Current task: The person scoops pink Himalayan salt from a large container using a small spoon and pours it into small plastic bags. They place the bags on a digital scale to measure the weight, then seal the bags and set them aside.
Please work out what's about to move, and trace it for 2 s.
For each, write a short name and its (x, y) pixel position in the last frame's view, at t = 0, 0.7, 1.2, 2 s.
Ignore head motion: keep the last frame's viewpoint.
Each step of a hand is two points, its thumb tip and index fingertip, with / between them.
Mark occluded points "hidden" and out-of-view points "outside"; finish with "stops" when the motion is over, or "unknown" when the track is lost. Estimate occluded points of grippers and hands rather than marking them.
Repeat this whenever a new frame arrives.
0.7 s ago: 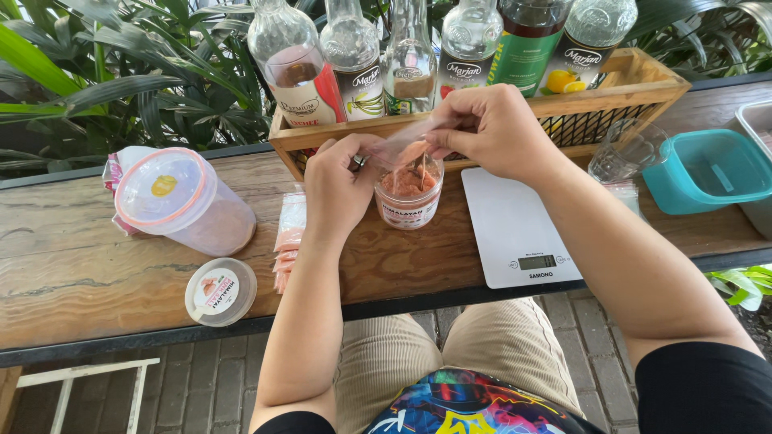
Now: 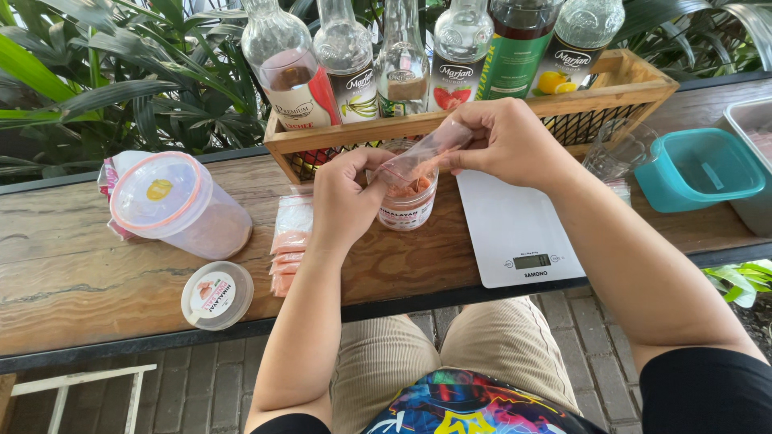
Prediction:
left hand: (392, 169)/(397, 164) (398, 171)/(405, 165) (377, 162)/(382, 150) (395, 174)/(403, 169)
right hand: (438, 161)/(433, 146) (445, 146)/(443, 137) (427, 142)/(421, 130) (442, 140)/(442, 143)

